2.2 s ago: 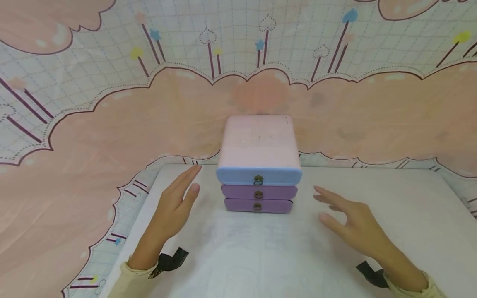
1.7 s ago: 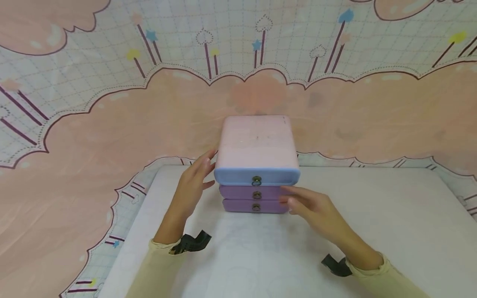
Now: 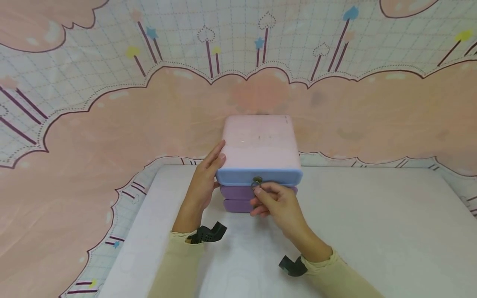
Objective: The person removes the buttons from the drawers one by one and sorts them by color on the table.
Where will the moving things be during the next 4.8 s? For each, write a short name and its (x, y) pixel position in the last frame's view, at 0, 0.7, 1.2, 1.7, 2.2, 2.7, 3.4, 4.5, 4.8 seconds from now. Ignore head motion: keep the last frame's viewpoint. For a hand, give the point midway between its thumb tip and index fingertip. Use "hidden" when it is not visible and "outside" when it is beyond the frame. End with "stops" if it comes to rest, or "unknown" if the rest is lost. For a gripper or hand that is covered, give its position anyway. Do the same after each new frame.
blue plastic drawer: (259, 176) (259, 178) (259, 181) (259, 186) (259, 187) (260, 192) (259, 197) stops
right hand: (249, 191) (250, 193) (251, 197) (251, 207) (251, 208) (252, 216) (252, 228) (273, 229) (286, 201)

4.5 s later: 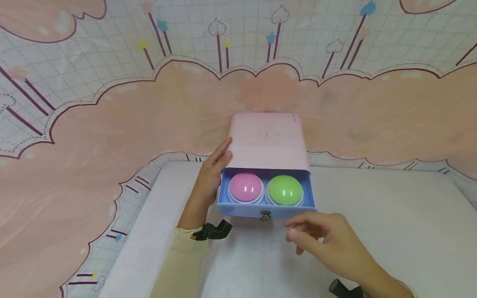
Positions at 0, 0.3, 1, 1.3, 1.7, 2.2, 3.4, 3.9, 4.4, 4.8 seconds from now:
green dome button: (285, 190) (285, 190) (285, 190) (285, 190) (286, 190) (288, 189) (288, 184) (302, 180) (319, 183) (333, 180)
right hand: (281, 229) (295, 201) (280, 191) (276, 193) (274, 195) (274, 193) (280, 191) (291, 188) (309, 189) (326, 182)

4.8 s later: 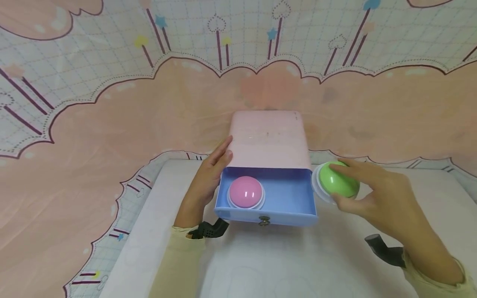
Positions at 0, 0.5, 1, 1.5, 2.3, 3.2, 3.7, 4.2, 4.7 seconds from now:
green dome button: (336, 182) (343, 181) (337, 191) (331, 199) (325, 207) stops
right hand: (328, 181) (335, 179) (329, 189) (323, 197) (316, 204) (315, 206) (315, 207) (316, 202) (317, 199)

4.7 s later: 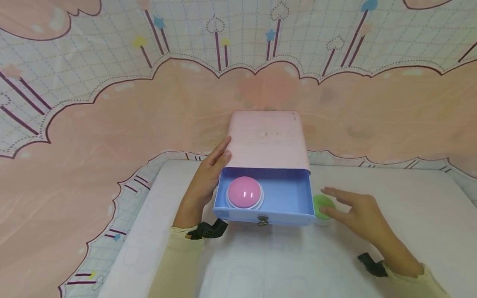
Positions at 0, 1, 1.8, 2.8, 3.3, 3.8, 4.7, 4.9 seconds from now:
right hand: (316, 199) (311, 188) (261, 182) (229, 187) (229, 193) (233, 191) (234, 189) (236, 187)

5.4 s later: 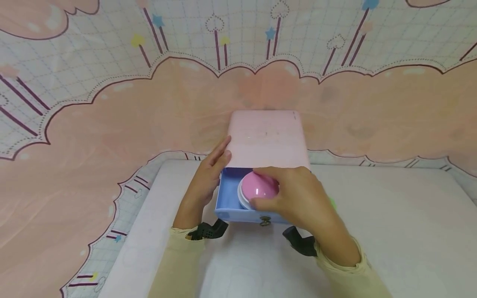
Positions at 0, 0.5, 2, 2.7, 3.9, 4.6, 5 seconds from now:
pink dome button: (258, 190) (273, 188) (329, 187) (342, 198) (335, 226) (334, 237) (333, 240)
right hand: (246, 186) (261, 184) (319, 183) (333, 193) (326, 225) (325, 235) (324, 238)

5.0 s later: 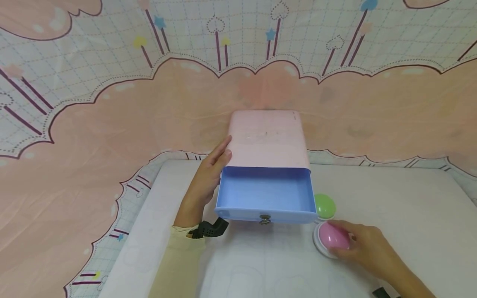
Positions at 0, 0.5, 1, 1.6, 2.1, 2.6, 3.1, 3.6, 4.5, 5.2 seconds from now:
blue plastic drawer: (266, 195) (266, 195) (266, 195) (266, 195) (266, 195) (266, 195) (266, 195) (266, 195) (265, 192) (265, 185)
right hand: (324, 237) (322, 239) (321, 241) (321, 241) (322, 238) (322, 220) (319, 209) (307, 214) (302, 206) (301, 192)

